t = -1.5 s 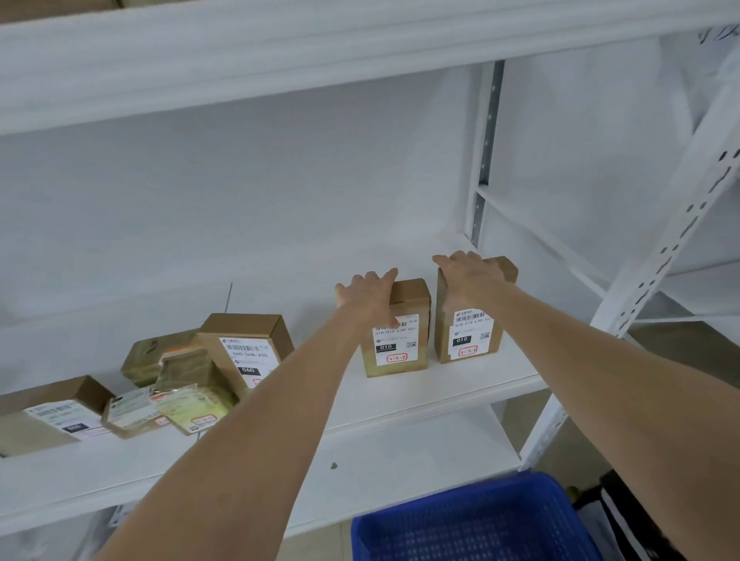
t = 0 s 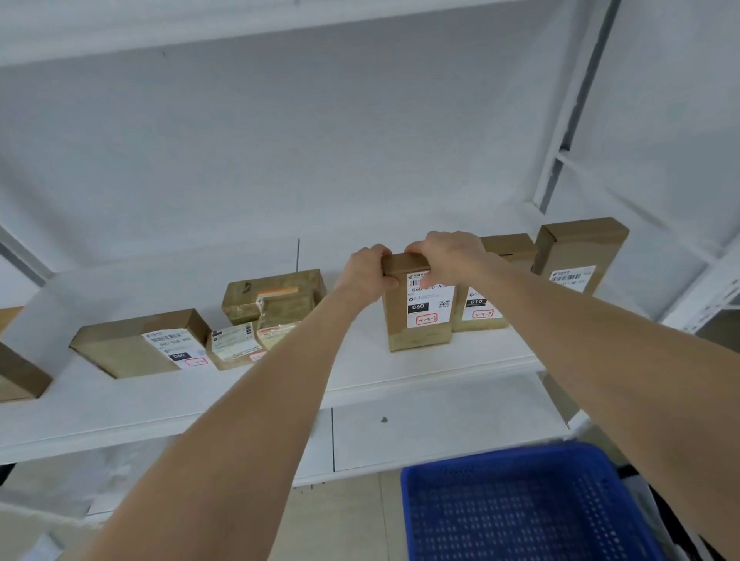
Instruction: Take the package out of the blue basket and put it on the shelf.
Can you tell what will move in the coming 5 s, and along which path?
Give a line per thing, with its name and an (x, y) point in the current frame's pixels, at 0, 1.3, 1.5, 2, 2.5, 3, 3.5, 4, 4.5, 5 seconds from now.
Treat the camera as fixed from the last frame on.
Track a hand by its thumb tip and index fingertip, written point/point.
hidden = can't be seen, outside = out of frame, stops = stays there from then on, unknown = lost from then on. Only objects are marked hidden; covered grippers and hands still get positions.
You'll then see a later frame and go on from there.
tall brown cardboard box labeled 010: (575, 260) (575, 260) (575, 260) (575, 260) (561, 266) (545, 269) stops
tall brown cardboard box labeled 010: (491, 287) (475, 275) (474, 275) (478, 269) (483, 268) (482, 269) (484, 275) (474, 275) (474, 273) (479, 268)
tall brown cardboard box labeled 060: (417, 302) (410, 282) (411, 281) (410, 284) (410, 284) (410, 284) (410, 281) stops
left hand: (391, 279)/(386, 253) (396, 259)/(400, 231) (396, 258)/(401, 231) (442, 259)/(436, 213) (451, 247)/(456, 223) (460, 250)/(454, 218) (411, 264)/(402, 217) (385, 270)/(382, 224) (380, 258)/(387, 228) (257, 291)/(264, 254)
right hand: (418, 280)/(408, 254) (469, 254)/(451, 233) (465, 254)/(446, 232) (518, 267)/(511, 215) (552, 233)/(534, 226) (535, 247)/(519, 219) (462, 257)/(460, 201) (454, 264)/(441, 232) (455, 265)/(444, 230) (338, 276)/(335, 227)

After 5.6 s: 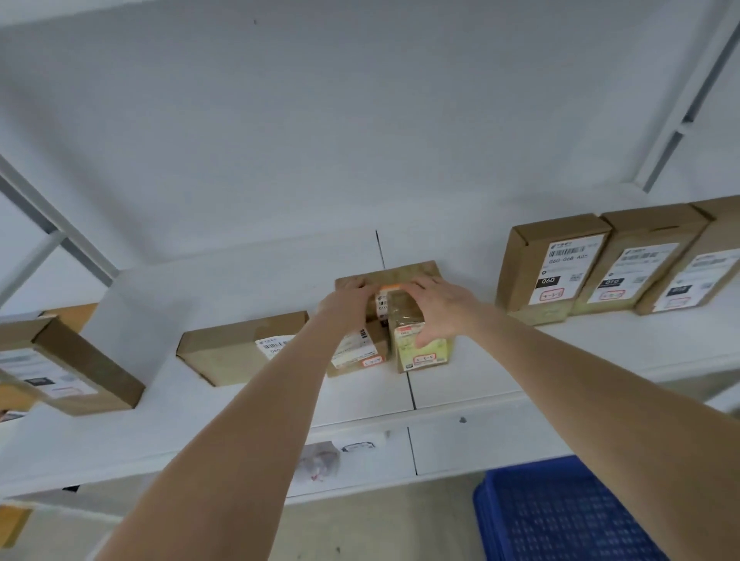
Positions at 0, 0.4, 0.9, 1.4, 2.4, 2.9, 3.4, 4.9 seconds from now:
taped parcel with yellow label: (419, 333) (429, 334) (466, 313) (477, 305) (480, 296) stops
small box with white label: (357, 348) (357, 348) (357, 348) (357, 348) (348, 351) (394, 332) (397, 320) (421, 320)
taped box with orange and white label: (385, 291) (380, 299) (388, 296) (396, 304) (391, 300) (331, 312) (332, 310) (316, 328)
long flat brown cardboard box: (240, 349) (240, 349) (240, 349) (240, 349) (240, 349) (240, 349) (240, 349) (203, 353)
left hand: (351, 313)/(377, 281) (338, 311)/(368, 285) (382, 310)/(383, 260) (368, 308)/(387, 269) (354, 309)/(358, 274) (292, 307)/(303, 284) (313, 320)/(317, 282) (203, 349)/(217, 331)
right hand: (415, 347)/(400, 279) (425, 346)/(411, 283) (472, 312)/(462, 259) (432, 310)/(435, 251) (358, 355)/(361, 325) (415, 334)/(408, 306) (415, 317)/(411, 295) (320, 329)/(304, 293)

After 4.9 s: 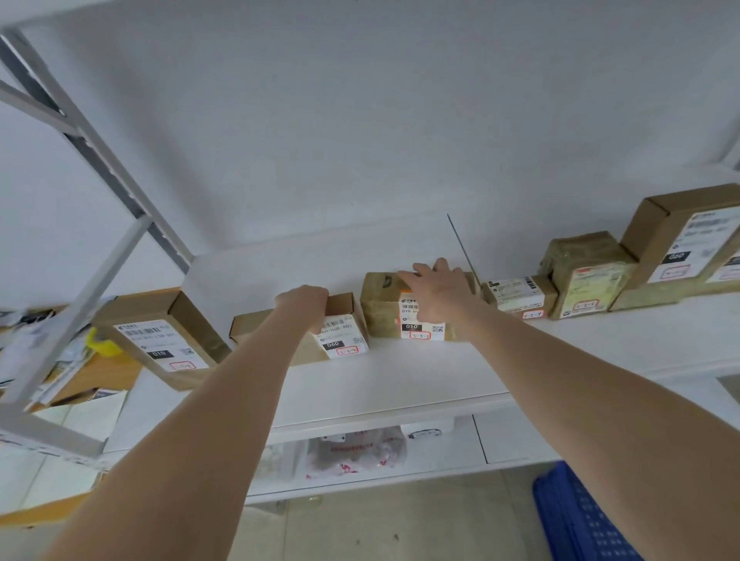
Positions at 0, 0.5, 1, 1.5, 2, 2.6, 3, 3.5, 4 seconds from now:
taped box with orange and white label: (417, 307) (424, 305) (433, 306) stops
long flat brown cardboard box: (301, 331) (308, 320) (321, 323) (321, 323) (321, 323) (321, 323) (307, 327) (311, 332) (304, 333)
tall brown cardboard box labeled 010: (164, 339) (164, 339) (164, 339) (164, 339) (182, 337) (209, 325) (212, 328) (220, 329) (209, 336)
left hand: (311, 325)/(319, 308) (322, 307)/(339, 288) (331, 311)/(348, 270) (136, 314)/(132, 260) (156, 317)/(171, 284) (184, 300)/(196, 278) (183, 310)/(199, 276) (192, 316)/(203, 277) (317, 331)/(324, 273)
right hand: (425, 306)/(403, 271) (436, 293)/(409, 268) (394, 315)/(391, 258) (215, 327)/(228, 254) (181, 322)/(176, 285) (252, 318)/(272, 251) (291, 323)/(278, 303) (300, 326)/(285, 303) (395, 329)/(395, 262)

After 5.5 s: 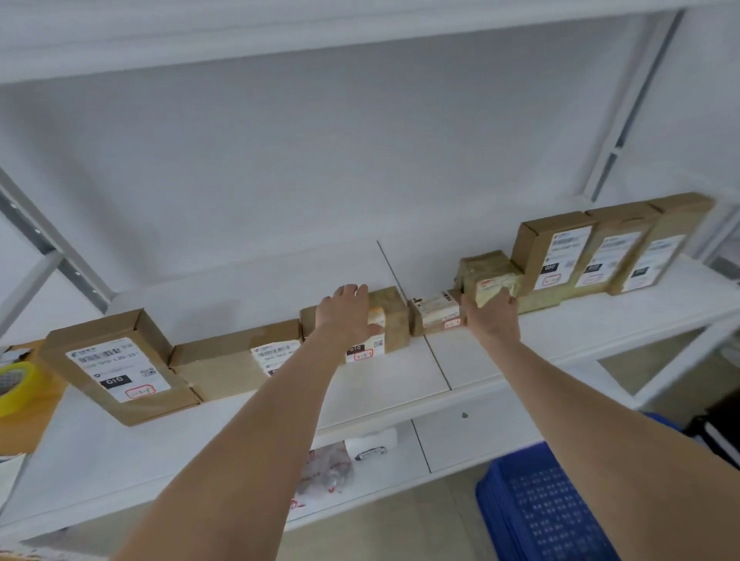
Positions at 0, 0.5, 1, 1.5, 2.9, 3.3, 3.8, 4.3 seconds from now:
tall brown cardboard box labeled 060: (550, 260) (550, 260) (550, 260) (550, 260) (550, 260) (561, 261) (572, 254) (572, 254)
taped parcel with yellow label: (490, 281) (498, 285) (506, 283) (495, 291) (517, 291) (551, 274) stops
left hand: (382, 323)/(364, 285) (436, 318)/(408, 270) (492, 297)/(475, 263) (476, 301)/(462, 259) (497, 301)/(465, 254) (578, 253)/(553, 208) (604, 230)/(604, 203) (592, 207)/(565, 182)
right hand: (465, 293)/(505, 290) (514, 264)/(512, 283) (521, 268)/(513, 287) (497, 274)/(499, 297) (598, 264)/(608, 265) (647, 264)/(640, 261) (644, 258)/(632, 262) (637, 261)/(626, 255)

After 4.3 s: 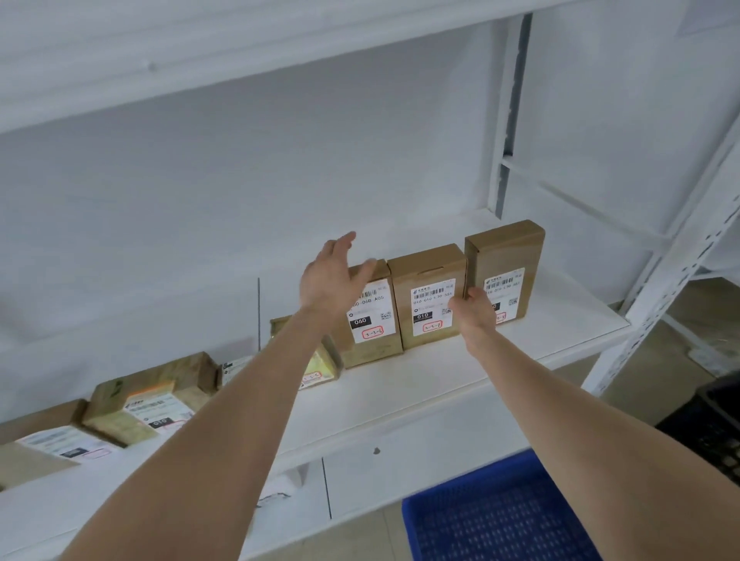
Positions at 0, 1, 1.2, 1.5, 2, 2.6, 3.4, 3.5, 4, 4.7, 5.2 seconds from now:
tall brown cardboard box labeled 010: (503, 274) (503, 274) (503, 274) (498, 278) (489, 275) (474, 273) (475, 272) stops
tall brown cardboard box labeled 060: (364, 315) (364, 315) (364, 315) (364, 315) (364, 315) (364, 315) (364, 315) (364, 315) (364, 315) (350, 312) (349, 309)
taped parcel with yellow label: (310, 356) (306, 356) (303, 355) (303, 355) (303, 355) (303, 355) (303, 355) (303, 355) (303, 355) (295, 349) (296, 345)
left hand: (370, 259)/(350, 230) (291, 333)/(285, 321) (311, 310)/(304, 292) (421, 283)/(419, 249) (431, 277)/(433, 245) (427, 282)/(431, 242) (427, 293)/(427, 247) (424, 303)/(426, 258) (366, 372)/(342, 366) (325, 382)/(323, 374) (323, 386)/(324, 382)
right hand: (460, 304)/(458, 296) (441, 320)/(448, 308) (456, 319)/(468, 316) (504, 304)/(510, 288) (495, 280)/(508, 267) (481, 283)/(492, 268) (482, 292)/(496, 267) (481, 294)/(496, 269) (479, 322)/(497, 313) (357, 381)/(369, 349) (368, 377)/(375, 350)

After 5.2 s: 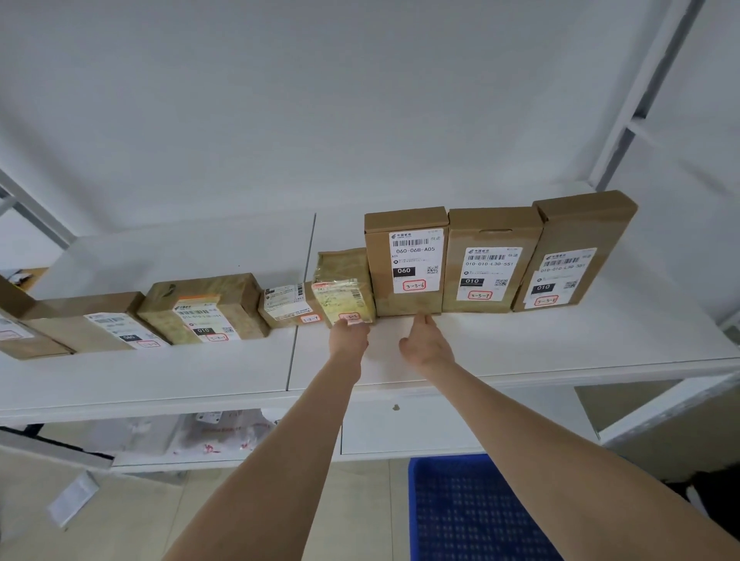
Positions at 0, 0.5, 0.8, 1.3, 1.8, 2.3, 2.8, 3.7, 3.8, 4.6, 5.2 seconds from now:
small box with white label: (289, 305) (289, 305) (289, 305) (289, 305) (289, 305) (271, 306) (284, 298) (296, 297) stops
taped box with orange and white label: (203, 310) (203, 310) (203, 310) (203, 310) (203, 310) (203, 308) (217, 299) (230, 298) stops
long flat brown cardboard box: (95, 323) (95, 323) (95, 323) (95, 323) (95, 323) (95, 323) (95, 323) (113, 322) (115, 321) (129, 309) (127, 304)
tall brown cardboard box labeled 010: (23, 324) (23, 324) (23, 324) (23, 324) (23, 324) (23, 324) (23, 324) outside outside outside outside
left hand: (363, 336)/(364, 331) (478, 318)/(483, 311) (489, 307)/(497, 299) (457, 319)/(457, 307) (292, 369)/(278, 337) (225, 318)/(210, 256) (238, 307)/(238, 261) (10, 311)/(9, 243) outside outside outside
right hand: (410, 338)/(424, 312) (526, 303)/(535, 300) (532, 307)/(526, 302) (524, 319)/(529, 305) (350, 356)/(350, 312) (289, 306)/(275, 263) (289, 307)/(282, 272) (86, 330)/(94, 280) (87, 325)/(90, 285) (113, 306)/(106, 281) (104, 306)/(102, 272)

